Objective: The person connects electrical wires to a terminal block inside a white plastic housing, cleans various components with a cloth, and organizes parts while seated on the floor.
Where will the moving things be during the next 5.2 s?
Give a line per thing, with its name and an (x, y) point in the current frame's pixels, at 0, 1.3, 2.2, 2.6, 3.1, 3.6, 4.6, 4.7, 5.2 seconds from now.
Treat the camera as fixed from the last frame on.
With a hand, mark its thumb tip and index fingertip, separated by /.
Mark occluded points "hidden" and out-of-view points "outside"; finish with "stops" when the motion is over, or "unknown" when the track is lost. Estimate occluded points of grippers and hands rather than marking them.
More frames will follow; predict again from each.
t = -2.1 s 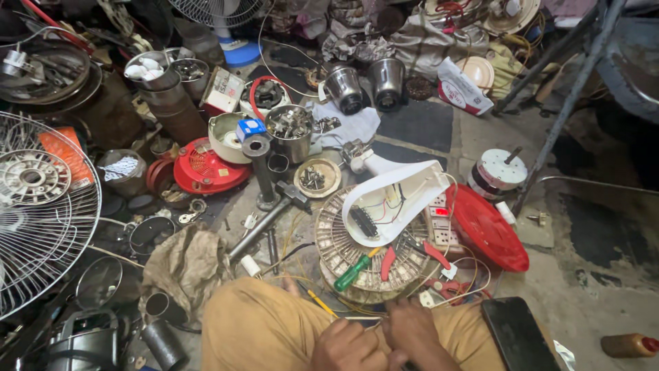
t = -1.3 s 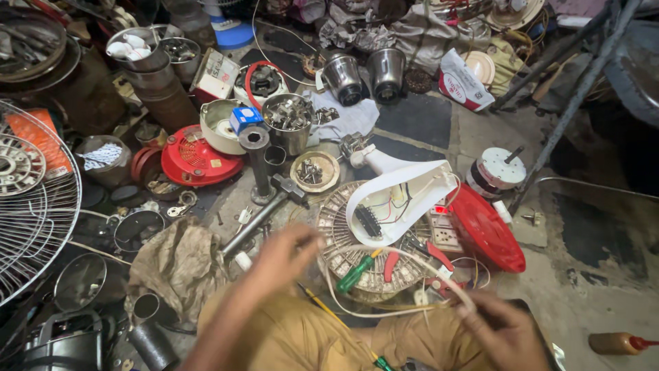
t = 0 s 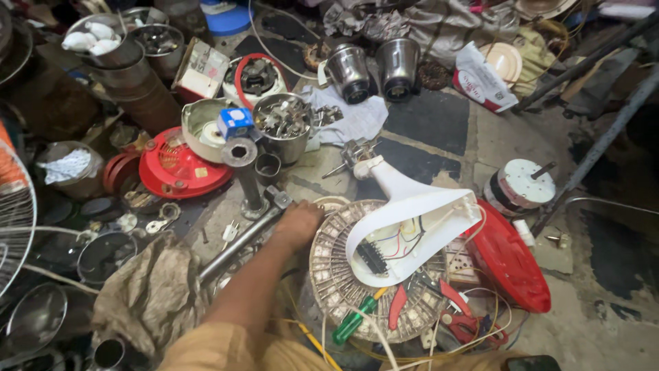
white plastic fan base housing: (408, 229) (396, 230) (380, 234) (376, 230) (391, 232) (382, 230) (395, 231) stops
white power cord: (376, 330) (436, 352) (436, 352) outside outside outside (437, 338) outside outside
left hand: (315, 224)/(318, 217) (347, 264)/(335, 233) (332, 269)/(322, 231) (336, 266)/(327, 233) (326, 235)/(327, 226) (338, 228)/(343, 222) (352, 228)/(352, 221) (351, 230)/(353, 222) (351, 230)/(342, 222)
right hand: (411, 328)/(410, 301) (472, 220)/(458, 221) (494, 253)/(489, 241) (503, 301)/(501, 290) (439, 325)/(432, 300) (471, 278)/(472, 265) (473, 276)/(472, 266) (487, 246)/(477, 253) (475, 210)/(453, 209)

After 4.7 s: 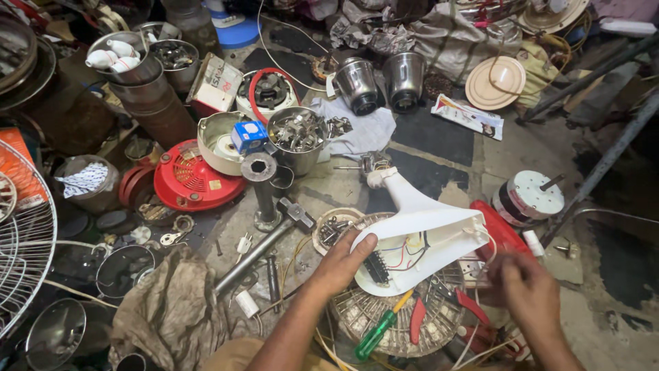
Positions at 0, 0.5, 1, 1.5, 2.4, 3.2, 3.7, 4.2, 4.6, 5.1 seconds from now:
right hand: (505, 257)/(495, 264) (494, 221)/(471, 219) stops

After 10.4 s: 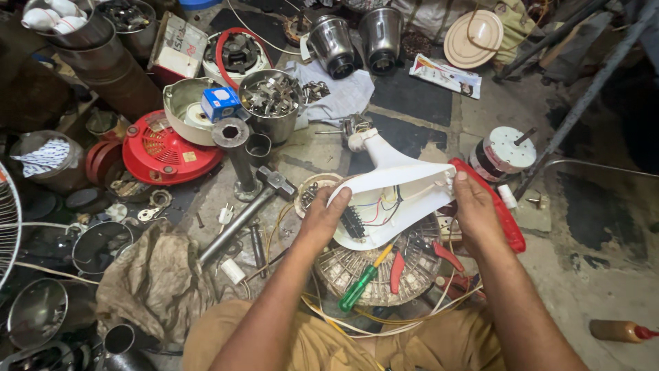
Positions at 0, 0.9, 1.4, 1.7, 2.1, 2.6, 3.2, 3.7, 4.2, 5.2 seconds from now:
right hand: (462, 176)/(441, 178) (462, 176)/(441, 178) (461, 176)/(440, 178) (461, 176)/(441, 178) (461, 177)/(442, 178) (460, 177)/(441, 179) (462, 175)/(442, 176) (459, 176)/(440, 178) (456, 177)/(440, 180) (440, 215)/(439, 203)

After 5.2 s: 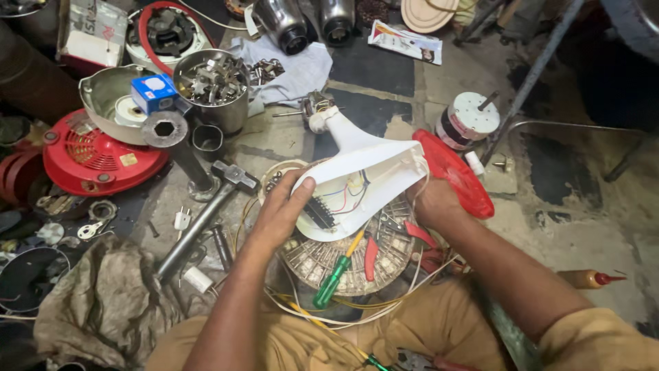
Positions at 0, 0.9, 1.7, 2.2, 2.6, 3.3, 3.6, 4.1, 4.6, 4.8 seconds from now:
white plastic fan base housing: (355, 179) (358, 183) (356, 208) (356, 208) (356, 208) (356, 208) (356, 208) (364, 190) stops
dirty beige cloth: (107, 305) (107, 305) (107, 305) (107, 305) (107, 305) outside outside (398, 320) (380, 272) (365, 290)
left hand: (310, 182)/(314, 171) (315, 184)/(315, 174) (236, 173)/(267, 170) (242, 193)/(235, 187) (238, 235)/(229, 222) (188, 336)/(201, 336) (370, 357)/(355, 345) (337, 232)/(342, 186) (343, 215)/(331, 168) (346, 212)/(334, 166)
right hand: (415, 193)/(412, 181) (412, 202)/(397, 176) outside/(373, 365) outside outside/(390, 363) outside/(384, 346) (413, 334)/(391, 314) (434, 268)/(431, 248) (378, 243)/(399, 197) (356, 229)/(366, 207)

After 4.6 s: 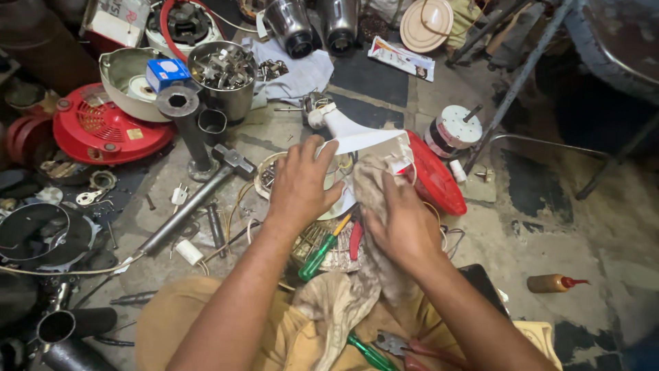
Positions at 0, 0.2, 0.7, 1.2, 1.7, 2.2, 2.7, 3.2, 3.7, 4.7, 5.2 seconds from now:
white plastic fan base housing: (358, 160) (357, 159) (357, 154) (352, 162) (350, 165) (351, 161) (345, 145) (343, 160) (390, 154) (358, 146) (355, 118)
dirty beige cloth: (369, 242) (354, 262) (354, 274) (360, 274) (326, 341) (290, 305) (353, 190) (392, 164) (309, 141) (413, 208) (328, 219)
left hand: (340, 187)/(333, 142) (342, 183)/(336, 139) (332, 158)/(331, 143) (323, 154)/(327, 145) (291, 162)/(284, 153) (295, 158)/(297, 158) (307, 159)/(311, 150) (312, 164)/(313, 151) (314, 186)/(309, 162) (315, 157)/(313, 150) (305, 144)/(307, 142)
right hand: (369, 213)/(390, 173) (350, 203)/(360, 185) (347, 209)/(349, 200) (352, 231)/(347, 202) (351, 238)/(354, 218) (339, 316)/(316, 297) (384, 167)/(377, 163) (418, 148)/(421, 139) (306, 184)/(308, 170) (453, 206)/(443, 193) (333, 194)/(326, 186)

